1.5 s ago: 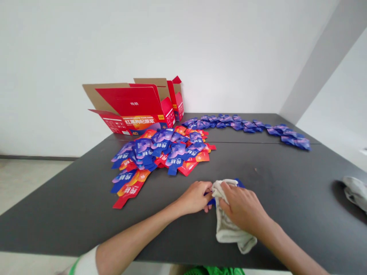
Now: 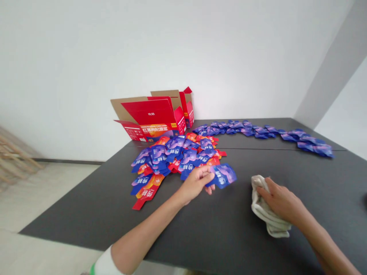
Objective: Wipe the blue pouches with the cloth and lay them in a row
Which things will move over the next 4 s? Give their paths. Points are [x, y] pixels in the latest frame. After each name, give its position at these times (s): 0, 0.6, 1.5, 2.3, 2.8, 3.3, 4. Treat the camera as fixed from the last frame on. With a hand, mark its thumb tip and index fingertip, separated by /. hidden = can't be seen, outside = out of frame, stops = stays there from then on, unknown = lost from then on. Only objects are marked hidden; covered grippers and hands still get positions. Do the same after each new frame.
off-white cloth: [267, 208] [268, 210] [302, 185] [302, 185] [302, 185] [276, 195] [238, 211]
blue pouch: [218, 176] [159, 160] [173, 150] [186, 191] stops
blue pouch: [318, 150] [318, 150] hidden [262, 192] [234, 200] [232, 198] [223, 203]
left hand: [216, 175]/[212, 181] [163, 157]/[161, 160] [178, 157]/[176, 152] [219, 178]/[223, 168] [235, 213]/[236, 192] [227, 215]/[229, 185] [230, 213]/[233, 199]

